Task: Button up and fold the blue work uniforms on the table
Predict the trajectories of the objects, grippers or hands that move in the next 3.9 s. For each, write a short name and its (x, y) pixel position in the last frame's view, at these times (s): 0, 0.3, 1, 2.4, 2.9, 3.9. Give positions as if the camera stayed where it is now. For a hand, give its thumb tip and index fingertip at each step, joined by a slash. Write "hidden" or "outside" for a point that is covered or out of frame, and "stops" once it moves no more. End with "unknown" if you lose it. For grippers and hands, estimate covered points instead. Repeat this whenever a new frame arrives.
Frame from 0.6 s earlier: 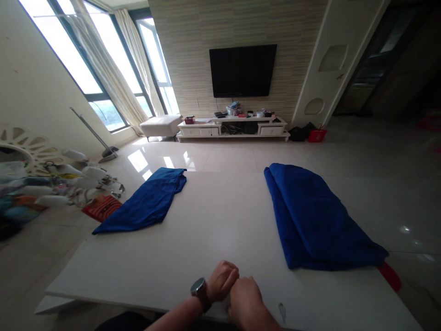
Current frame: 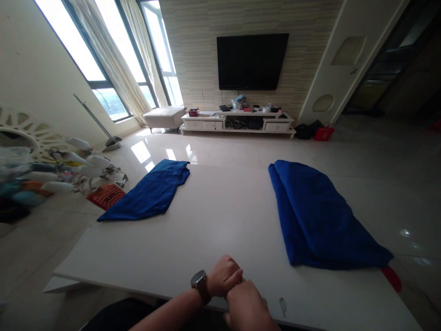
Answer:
blue work jacket with yellow stripes: (150, 192) (150, 192) (150, 192) (185, 225) (211, 246) (198, 263)
right hand: (227, 315)/(227, 297) (229, 302)/(230, 296) (230, 310)/(233, 299) (230, 246)/(231, 230) (251, 250)/(254, 236) (233, 237)/(227, 242)

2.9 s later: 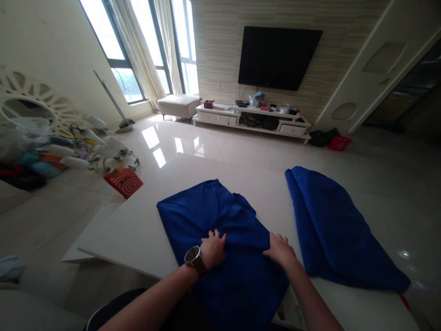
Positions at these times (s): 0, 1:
blue work jacket with yellow stripes: (224, 244) (217, 258)
left hand: (223, 257)/(227, 237) (219, 227)/(231, 203)
right hand: (266, 254)/(269, 241) (259, 241)/(251, 245)

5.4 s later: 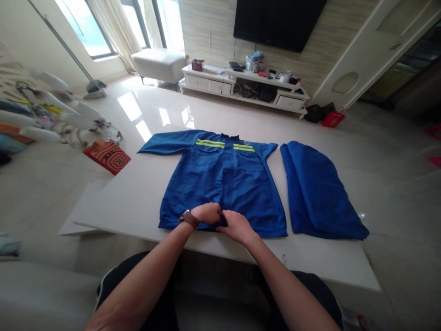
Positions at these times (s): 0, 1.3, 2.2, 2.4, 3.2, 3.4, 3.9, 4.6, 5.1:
blue work jacket with yellow stripes: (224, 181) (229, 181) (228, 181) (227, 180) (224, 190) (224, 200) (224, 201) (220, 208) (218, 217)
left hand: (218, 219)/(216, 222) (221, 210)/(223, 215) (217, 227)/(217, 225) (215, 216)/(219, 208) (215, 220)/(219, 204) (216, 219)/(215, 217) (214, 216)/(218, 202) (213, 213)/(215, 199) (215, 213)/(215, 199)
right hand: (217, 228)/(220, 220) (228, 215)/(223, 215) (229, 213)/(229, 205) (232, 222)/(230, 211) (237, 229)/(232, 214) (239, 226)/(238, 223) (240, 234)/(236, 213) (238, 225)/(236, 215) (238, 223)/(236, 215)

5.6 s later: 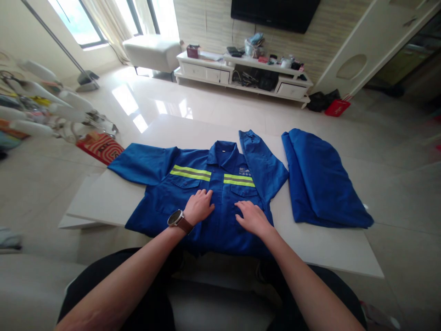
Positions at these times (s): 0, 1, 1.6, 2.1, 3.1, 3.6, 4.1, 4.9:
blue work jacket with yellow stripes: (216, 211) (214, 219) (212, 223) stops
left hand: (213, 204)/(212, 195) (214, 204)/(211, 204) (211, 192)/(208, 184) (211, 187)/(210, 184) stops
right hand: (237, 213)/(235, 204) (233, 215)/(233, 214) (231, 217)/(233, 217) (230, 220)/(231, 218) stops

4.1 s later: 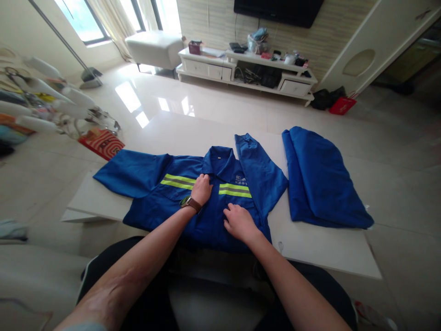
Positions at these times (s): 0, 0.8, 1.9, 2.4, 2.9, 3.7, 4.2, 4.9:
right hand: (225, 219)/(226, 217) (226, 220)/(226, 217) (226, 220)/(226, 217) (218, 206)/(218, 193) (215, 195)/(213, 181) (215, 194)/(216, 184) (214, 193)/(214, 183) (210, 197)/(212, 183)

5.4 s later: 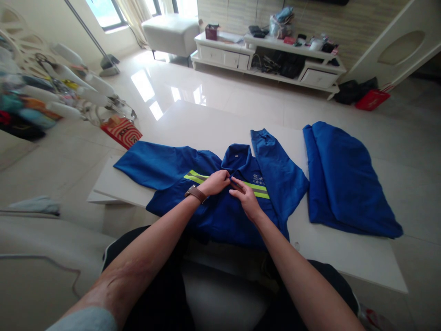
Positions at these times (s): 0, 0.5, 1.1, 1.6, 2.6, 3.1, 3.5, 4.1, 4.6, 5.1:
blue work jacket with yellow stripes: (224, 216) (224, 216) (224, 216) (224, 215) (224, 215) (223, 217) (223, 209) (222, 187) (220, 174) (217, 185)
left hand: (229, 179)/(230, 182) (229, 179)/(230, 182) (227, 179)/(230, 182) (228, 179)/(230, 182) (229, 181)/(231, 181) (213, 204)/(214, 186) (214, 201)/(216, 175) (211, 197)/(214, 182) (209, 188)/(218, 174) (212, 244)/(211, 221)
right hand: (229, 191)/(229, 177) (228, 191)/(228, 176) (228, 190)/(228, 176) (229, 190)/(229, 176) (234, 181)/(235, 178) (236, 202)/(236, 188) (236, 213)/(239, 191) (230, 195)/(233, 175) (224, 184)/(228, 171) (238, 223)/(236, 215)

